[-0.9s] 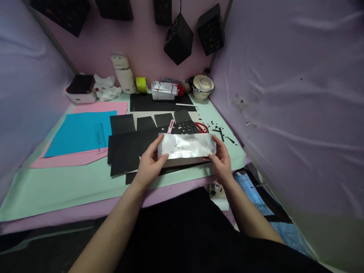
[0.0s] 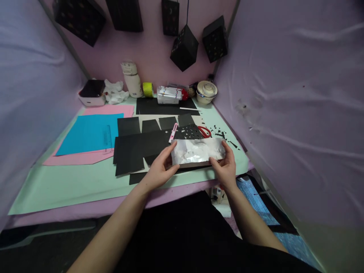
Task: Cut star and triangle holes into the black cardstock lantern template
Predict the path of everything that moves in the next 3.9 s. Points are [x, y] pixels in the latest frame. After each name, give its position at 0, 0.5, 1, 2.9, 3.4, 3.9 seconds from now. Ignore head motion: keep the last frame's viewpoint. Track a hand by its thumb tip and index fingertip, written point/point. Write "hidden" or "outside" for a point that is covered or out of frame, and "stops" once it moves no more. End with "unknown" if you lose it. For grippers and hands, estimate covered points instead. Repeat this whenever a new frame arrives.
shiny silver foil box: [198, 152] [200, 154] [204, 156] hidden hidden hidden
left hand: [178, 164]/[177, 142] [182, 165]/[182, 145] [187, 171]/[187, 147] [184, 171]/[190, 155] stops

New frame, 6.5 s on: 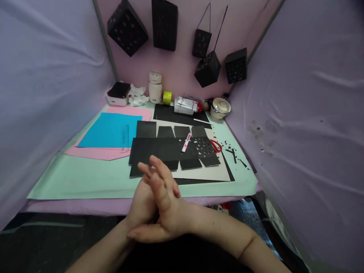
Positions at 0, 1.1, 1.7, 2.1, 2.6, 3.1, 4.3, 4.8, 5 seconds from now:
pink craft knife: [187, 142] [215, 123] [205, 130] [204, 134] [206, 128] [197, 137] stops
black cardstock lantern template: [172, 149] [169, 146] [168, 149] [166, 148] [159, 152] stops
left hand: [167, 175]/[170, 187] [183, 159]/[185, 151] [185, 165]/[189, 152] [185, 163]/[188, 151] [182, 173]/[183, 157] [185, 173]/[186, 156] stops
right hand: [126, 240]/[153, 177] [210, 122]/[210, 125] [197, 132]/[198, 134] [196, 137]/[197, 139] [198, 130]/[197, 132] [187, 140]/[190, 140] stops

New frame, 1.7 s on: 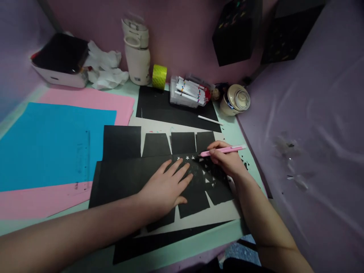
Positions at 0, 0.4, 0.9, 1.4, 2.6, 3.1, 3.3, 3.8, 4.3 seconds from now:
pink craft knife: [222, 151] [217, 153] [225, 150] [208, 158] stops
black cardstock lantern template: [162, 174] [159, 175] [146, 183] stops
left hand: [187, 200]/[192, 176] [188, 200]/[192, 177] [183, 217]/[183, 186] [187, 217]/[189, 184] stops
right hand: [208, 150]/[209, 151] [204, 153]/[205, 156] [212, 151]/[208, 150] [191, 160]/[196, 161] stops

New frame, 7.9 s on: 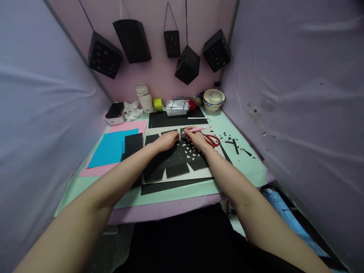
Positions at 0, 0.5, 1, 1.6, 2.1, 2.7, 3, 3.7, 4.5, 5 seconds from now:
pink craft knife: [193, 130] [194, 132] [190, 131] [182, 141] [184, 140] [184, 140] [182, 140] [183, 136] [185, 145] [185, 146]
black cardstock lantern template: [164, 154] [164, 156] [161, 158] [163, 159] [166, 158] [165, 158] [165, 158] [164, 157] [164, 160] [164, 162]
left hand: [181, 142]/[180, 137] [170, 146]/[169, 139] [169, 150]/[168, 145] [173, 160]/[173, 149] [175, 164]/[169, 148] [181, 168]/[179, 157] [181, 168]/[178, 157] [182, 173]/[179, 159] [175, 172]/[181, 162] [176, 173]/[182, 163]
right hand: [184, 130]/[185, 132] [182, 133]/[185, 133] [180, 132]/[183, 134] [172, 141]/[175, 144] [173, 144]/[176, 144] [177, 145]/[177, 144] [174, 144]/[178, 144] [173, 141]/[179, 142] [176, 145]/[177, 147] [177, 147]/[178, 149]

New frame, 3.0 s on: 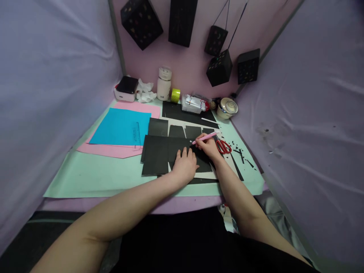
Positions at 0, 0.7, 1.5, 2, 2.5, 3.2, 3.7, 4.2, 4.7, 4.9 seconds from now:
pink craft knife: [205, 137] [207, 134] [206, 143] [206, 144] [206, 145] [203, 147] stops
black cardstock lantern template: [181, 151] [178, 149] [175, 153] [175, 155] stops
left hand: [197, 164]/[194, 153] [198, 170]/[194, 155] [190, 167]/[195, 159] [190, 168]/[195, 160] [191, 167]/[195, 159] stops
right hand: [196, 139]/[198, 140] [197, 136]/[201, 139] [195, 141]/[195, 143] [194, 143]/[195, 145] [194, 144]/[195, 146] [192, 145]/[192, 144] stops

